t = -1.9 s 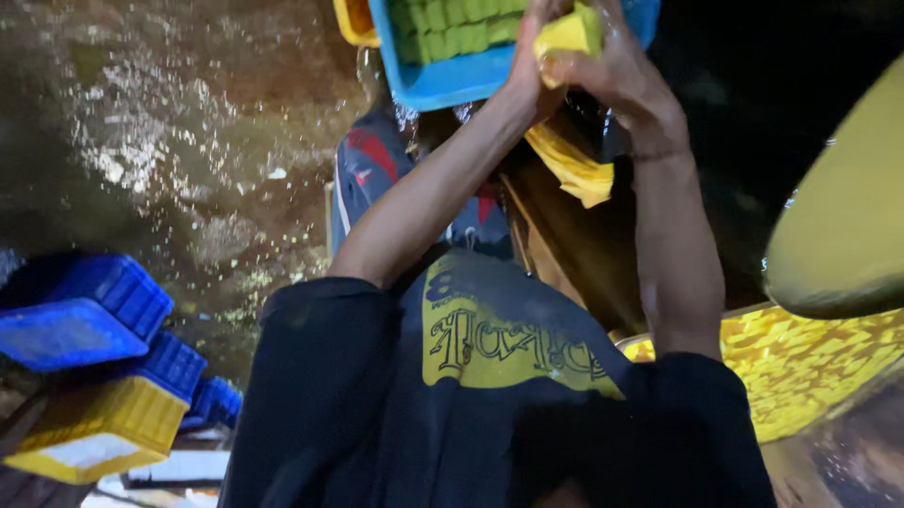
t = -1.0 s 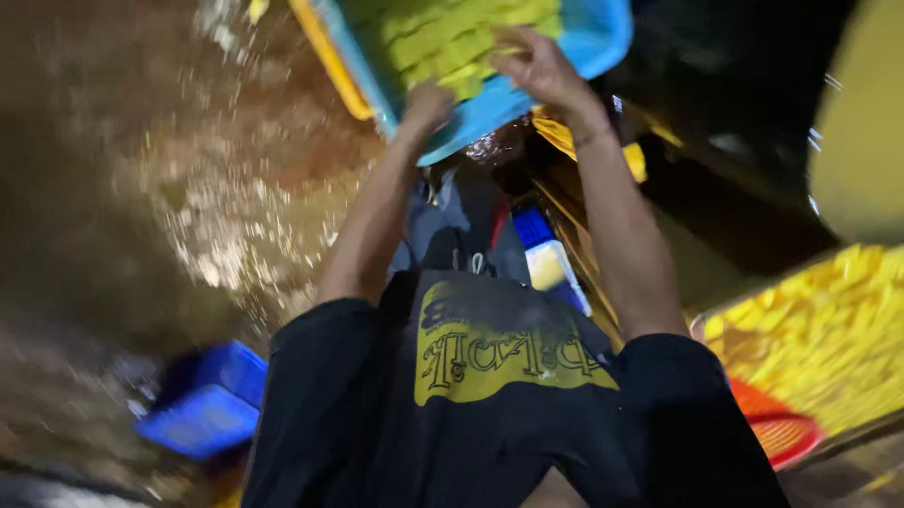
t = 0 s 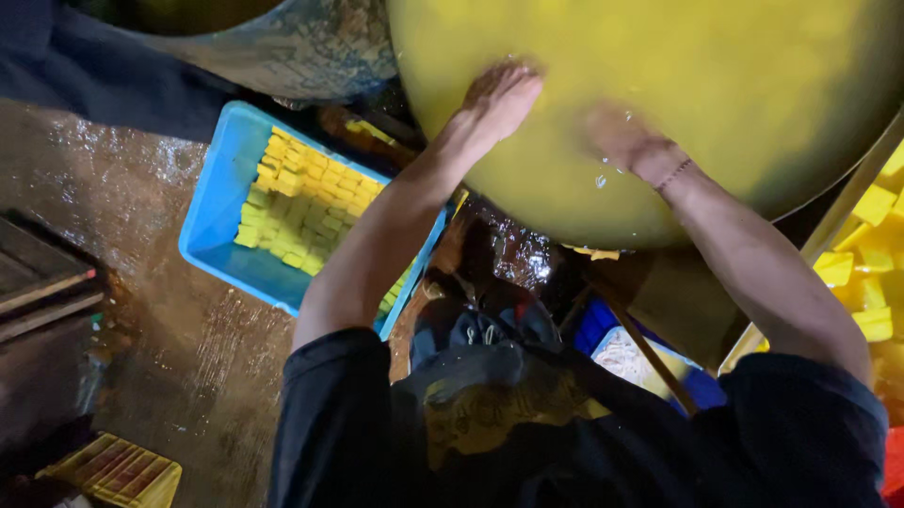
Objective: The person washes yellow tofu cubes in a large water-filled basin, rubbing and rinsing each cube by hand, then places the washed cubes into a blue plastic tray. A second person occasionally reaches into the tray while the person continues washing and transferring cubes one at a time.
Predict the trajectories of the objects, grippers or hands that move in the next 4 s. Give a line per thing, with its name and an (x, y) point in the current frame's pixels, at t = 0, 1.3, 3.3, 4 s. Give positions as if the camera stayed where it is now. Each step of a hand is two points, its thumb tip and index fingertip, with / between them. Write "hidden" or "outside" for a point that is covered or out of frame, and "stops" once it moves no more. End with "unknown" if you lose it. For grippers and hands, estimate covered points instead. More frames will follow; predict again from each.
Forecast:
stack of yellow tofu cubes: hidden outside (428, 7) (376, 77)
left hand: (520, 92)/(529, 84) outside outside (341, 72)/(352, 51)
right hand: (590, 134)/(581, 117) outside unknown

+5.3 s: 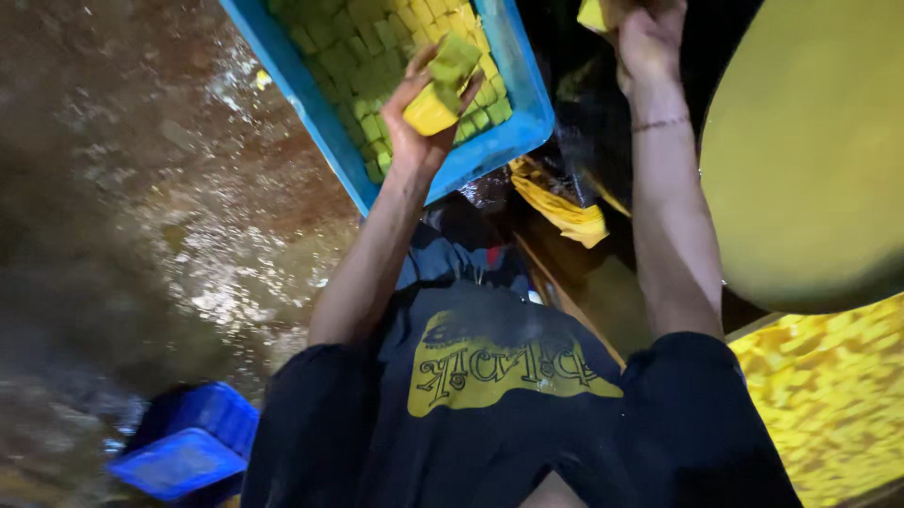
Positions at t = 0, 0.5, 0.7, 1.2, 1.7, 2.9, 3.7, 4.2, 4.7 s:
stack of yellow tofu cubes: (442, 86) (447, 108) (475, 104) (523, 91) (526, 74) (484, 131) hidden hidden hidden
left hand: (419, 78)/(436, 45) (413, 93)/(442, 77) (440, 89)/(470, 73) (487, 76)/(516, 57) (490, 64)/(517, 41) (479, 107)/(477, 105) (707, 81)/(757, 55) outside outside

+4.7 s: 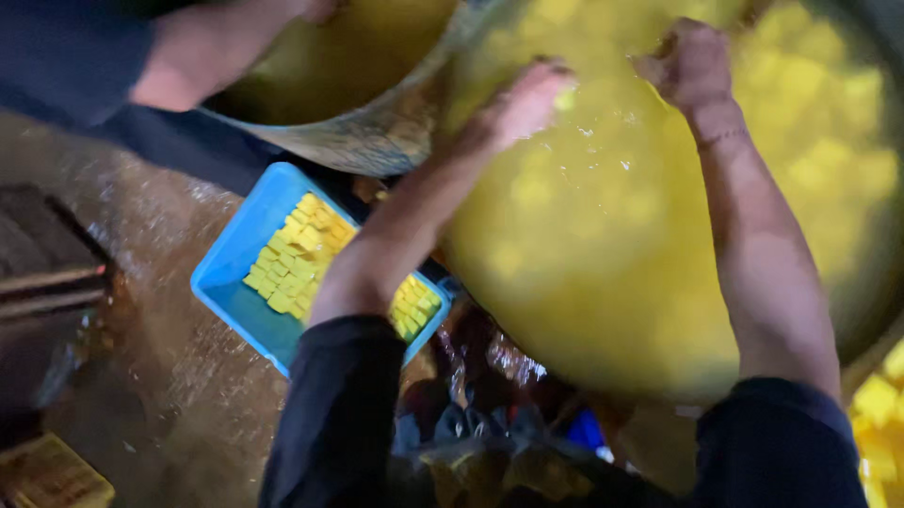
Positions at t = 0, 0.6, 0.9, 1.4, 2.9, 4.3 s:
stack of yellow tofu cubes: (564, 97) (589, 71) (592, 79) (594, 99) (469, 135) (429, 178)
pair of yellow tofu cubes: hidden (674, 55) (652, 94) hidden hidden hidden
left hand: (544, 53)/(589, 39) (609, 51)/(626, 9) (613, 56)/(623, 42) (573, 65)/(590, 60) (438, 134)/(447, 103) (394, 178)/(401, 147)
right hand: (632, 53)/(660, 48) (669, 39)/(664, 22) (646, 89)/(646, 75) (578, 96)/(591, 70) (573, 49)/(580, 43) (549, 73)/(559, 63)

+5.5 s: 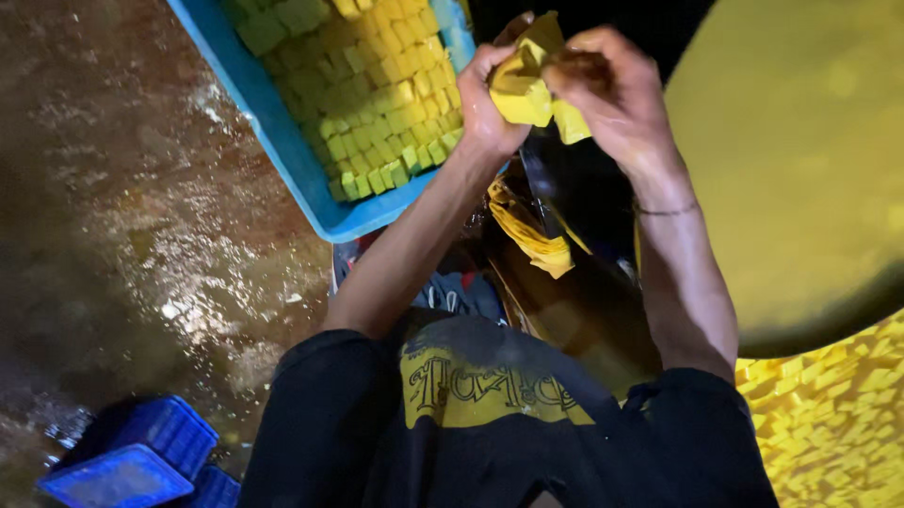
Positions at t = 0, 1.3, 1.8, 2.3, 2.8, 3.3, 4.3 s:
stack of yellow tofu cubes: (525, 76) (375, 183) (365, 168) stops
stack of yellow tofu cubes: hidden hidden hidden hidden hidden (795, 64) (811, 57)
pair of yellow tofu cubes: hidden hidden hidden hidden hidden (879, 126) (877, 105)
left hand: (507, 44)/(530, 15) (425, 194)/(421, 193) (384, 170)/(373, 158) (658, 134)/(696, 119) (711, 93)/(738, 71) (770, 50)/(798, 46) (854, 27)/(864, 24)
right hand: (546, 83)/(560, 58) (376, 162)/(375, 143) (364, 158)/(369, 128) (755, 171)/(788, 162) (755, 152)/(770, 138) (897, 96)/(899, 89) (877, 107)/(891, 99)

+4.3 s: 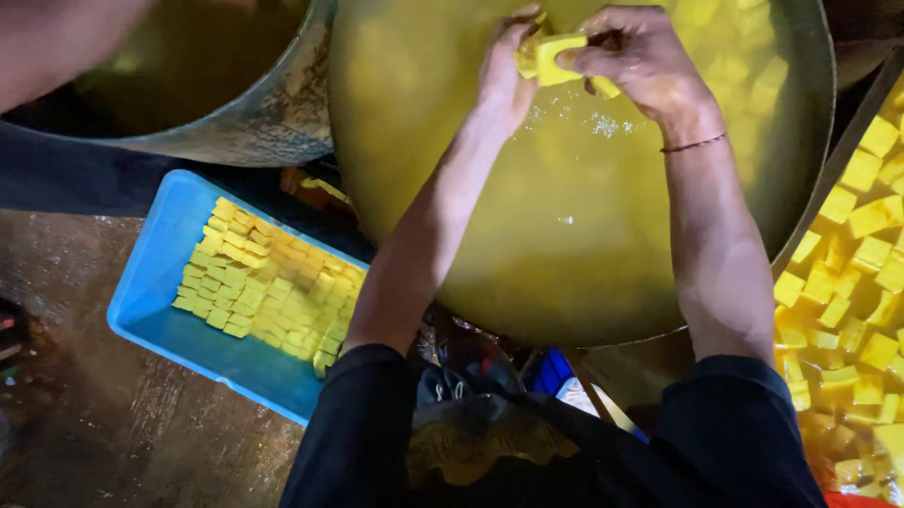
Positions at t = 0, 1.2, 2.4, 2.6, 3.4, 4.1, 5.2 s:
stack of yellow tofu cubes: (530, 54) (440, 87) (305, 222) (318, 267) (333, 293) (344, 300) hidden
pair of yellow tofu cubes: hidden hidden (363, 217) (345, 259) hidden hidden hidden
left hand: (528, 20)/(539, 8) (414, 52)/(434, 48) (299, 193)/(313, 181) (336, 223)/(339, 214) (354, 284)/(358, 271) (391, 307)/(374, 290) (535, 171)/(539, 163)
right hand: (567, 64)/(575, 48) (563, 129)/(561, 107) (370, 229)/(361, 201) (337, 266)/(331, 247) (354, 293)/(345, 279) (352, 304)/(348, 280) (631, 219)/(633, 205)

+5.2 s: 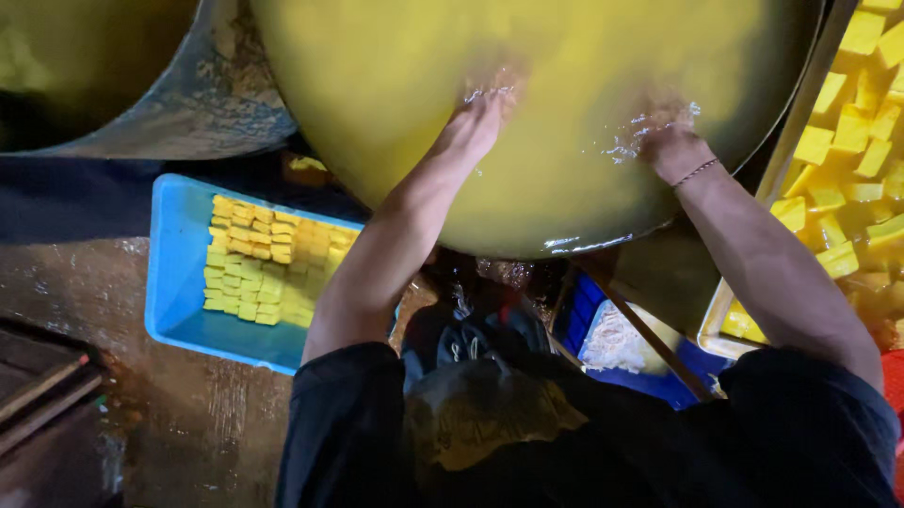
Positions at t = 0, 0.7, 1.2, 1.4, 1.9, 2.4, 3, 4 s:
stack of yellow tofu cubes: hidden (567, 51) (570, 26) (571, 17) outside (590, 1) outside (263, 123)
pair of yellow tofu cubes: hidden (682, 10) (672, 3) outside outside outside hidden hidden
left hand: (512, 82)/(515, 73) (578, 81)/(580, 45) (551, 85)/(572, 62) (567, 71)/(571, 40) outside outside outside (217, 129)/(205, 80)
right hand: (628, 108)/(627, 92) (686, 18)/outside outside outside outside outside (602, 83)/(606, 43) outside

